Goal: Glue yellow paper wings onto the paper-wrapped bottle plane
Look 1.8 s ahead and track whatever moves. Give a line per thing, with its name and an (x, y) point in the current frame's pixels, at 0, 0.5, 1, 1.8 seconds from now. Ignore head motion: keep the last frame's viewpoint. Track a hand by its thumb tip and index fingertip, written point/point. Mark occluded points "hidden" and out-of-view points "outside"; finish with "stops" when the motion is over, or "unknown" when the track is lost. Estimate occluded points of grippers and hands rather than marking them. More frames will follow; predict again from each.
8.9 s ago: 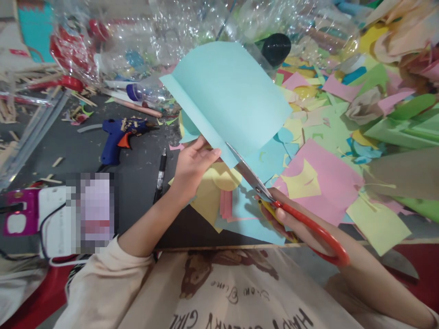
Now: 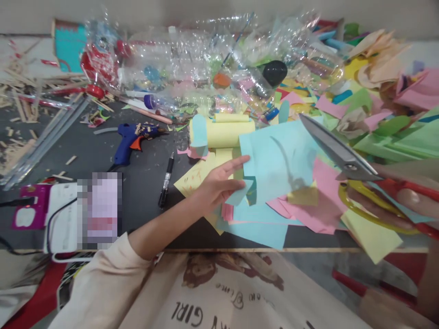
large light blue paper sheet: (281, 163) (280, 180) (296, 170) (296, 170)
small light blue paper piece: (237, 195) (238, 191) (235, 189) (210, 172)
left hand: (250, 186)/(251, 159) (256, 201)/(252, 173) (239, 177)/(240, 163) (204, 159)/(216, 162)

